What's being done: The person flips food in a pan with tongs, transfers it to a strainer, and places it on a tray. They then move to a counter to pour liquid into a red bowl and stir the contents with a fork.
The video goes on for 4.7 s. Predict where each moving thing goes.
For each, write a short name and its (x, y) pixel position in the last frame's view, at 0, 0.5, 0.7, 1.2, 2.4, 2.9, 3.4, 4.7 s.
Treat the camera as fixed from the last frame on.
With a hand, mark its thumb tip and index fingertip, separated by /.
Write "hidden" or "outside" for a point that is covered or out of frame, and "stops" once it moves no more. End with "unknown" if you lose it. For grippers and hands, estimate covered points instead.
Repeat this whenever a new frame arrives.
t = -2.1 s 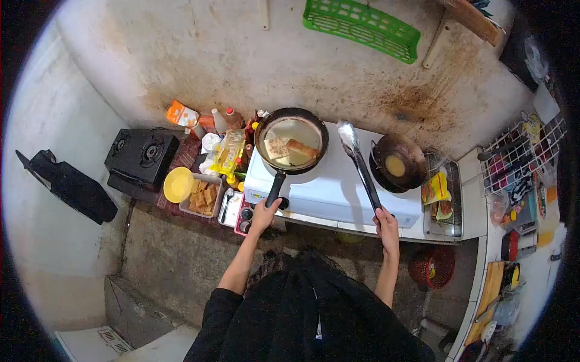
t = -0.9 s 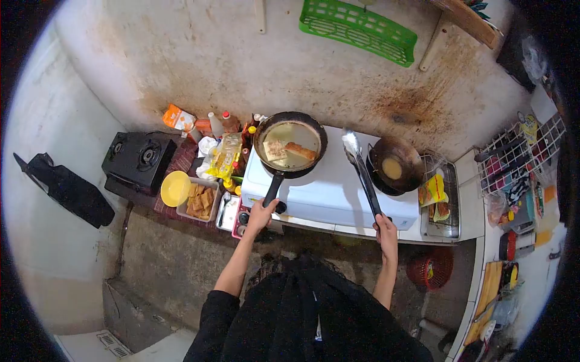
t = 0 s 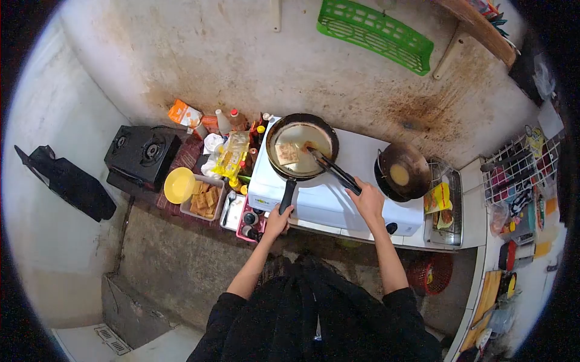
metal tongs with black handles: (334, 169) (346, 167) (343, 169) (344, 161) (333, 164) (322, 170) (329, 166) (319, 168)
left hand: (293, 206)/(289, 212) (289, 210)/(282, 203) (289, 212)/(281, 203) (289, 219)/(277, 206) (284, 221)/(279, 209) stops
right hand: (349, 191)/(358, 180) (361, 189)/(369, 178) (357, 189)/(366, 179) (358, 183)/(369, 174) (350, 184)/(358, 177) (335, 187)/(345, 179) (353, 174)/(366, 190) (342, 187)/(347, 171)

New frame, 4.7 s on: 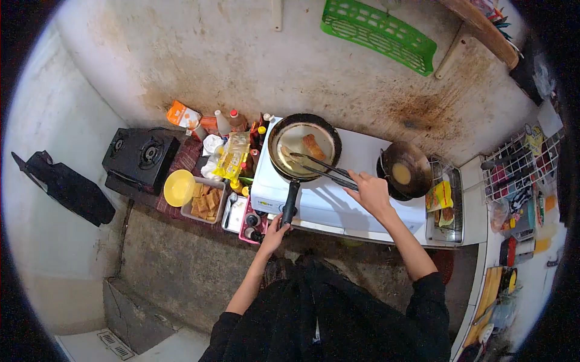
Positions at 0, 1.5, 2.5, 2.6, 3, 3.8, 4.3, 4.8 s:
metal tongs with black handles: (324, 170) (315, 170) (319, 167) (321, 169) (315, 177) (344, 166) stops
right hand: (348, 189)/(353, 172) (331, 188)/(338, 179) (332, 186)/(340, 180) (335, 189)/(343, 184) (329, 196)/(339, 189) (359, 185)/(366, 179) stops

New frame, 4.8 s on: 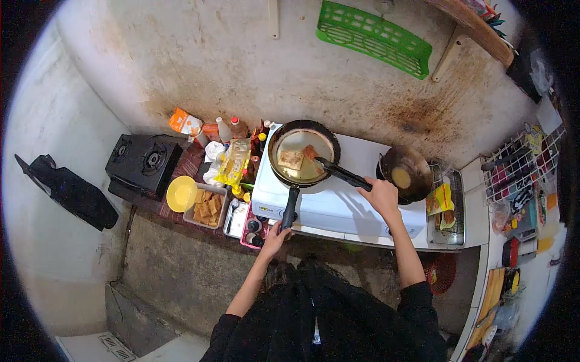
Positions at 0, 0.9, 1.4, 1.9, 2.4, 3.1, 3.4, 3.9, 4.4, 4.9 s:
metal tongs with black handles: (343, 173) (334, 179) (346, 176) (324, 178) (335, 172) (330, 168) (330, 183) (323, 174) stops
left hand: (288, 228)/(286, 220) (292, 215)/(294, 220) stops
right hand: (360, 191)/(367, 181) (351, 197)/(359, 187) (362, 195)/(372, 187) (339, 196)/(347, 187) (357, 179)/(366, 190) (352, 186)/(357, 171) (348, 199)/(351, 182) (340, 191)/(346, 180) stops

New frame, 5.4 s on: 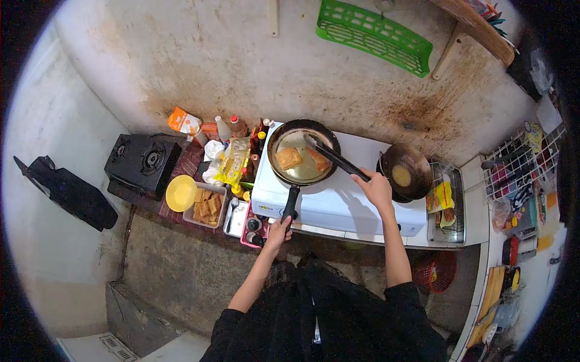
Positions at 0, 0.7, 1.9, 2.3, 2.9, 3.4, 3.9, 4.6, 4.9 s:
metal tongs with black handles: (337, 158) (346, 163) (347, 172) (352, 170) (344, 170) (338, 170) (337, 173) (346, 173) (343, 171)
right hand: (353, 178)/(362, 171) (361, 181)/(370, 174) (361, 188)/(369, 180) (366, 185)/(374, 176) (358, 187)/(365, 179) (353, 187)/(360, 178) (354, 188)/(362, 180) (363, 189)/(370, 181) (359, 188)/(366, 178)

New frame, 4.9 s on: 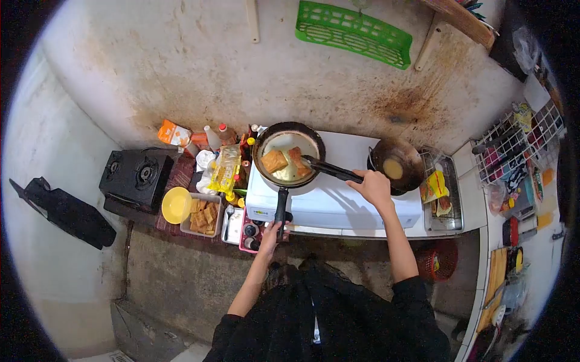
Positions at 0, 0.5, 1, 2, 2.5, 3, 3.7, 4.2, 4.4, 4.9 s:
metal tongs with black handles: (333, 169) (332, 170) (331, 159) (332, 159) (338, 149) (334, 156) (337, 159) (338, 154) (341, 151) (340, 149)
dark brown oblong fried piece: (299, 161) (297, 163) (299, 165) (301, 161) (309, 149) (305, 150) (304, 152) (303, 149) (303, 145) (306, 145)
right hand: (350, 184)/(357, 174) (349, 185)/(357, 175) (353, 162)/(363, 169) (352, 165)/(361, 165) (352, 163)/(363, 155) (351, 171)/(359, 157) (354, 174)/(359, 157) (357, 167)/(364, 154) (361, 159)/(370, 149) (367, 151)/(373, 154)

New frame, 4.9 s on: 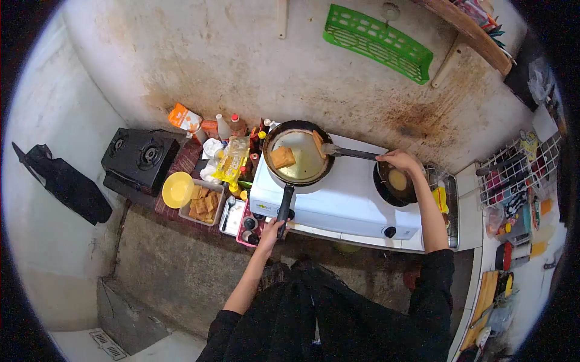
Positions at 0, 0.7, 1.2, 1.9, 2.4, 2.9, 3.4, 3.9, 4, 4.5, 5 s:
metal tongs with black handles: (352, 153) (342, 158) (340, 162) (323, 166) (307, 165) (331, 154) (321, 158) (339, 154) (348, 155) (343, 156) (339, 170)
dark brown oblong fried piece: (319, 145) (306, 152) (308, 158) (311, 161) (311, 161) (311, 161) (311, 161) (312, 162) (311, 160) (308, 154) (311, 158)
pale golden square fried piece: (283, 157) (283, 157) (283, 157) (283, 157) (284, 158) (295, 154) (292, 162) (287, 164) stops
right hand: (377, 159)/(383, 162) (358, 169)/(368, 158) (355, 174)/(363, 162) (340, 183)/(346, 165) (332, 181)/(333, 161) (354, 165)/(360, 159) (342, 172)/(350, 162) (370, 160)/(378, 162) (374, 157)/(383, 162) (363, 163)/(369, 159) (360, 189)/(360, 171)

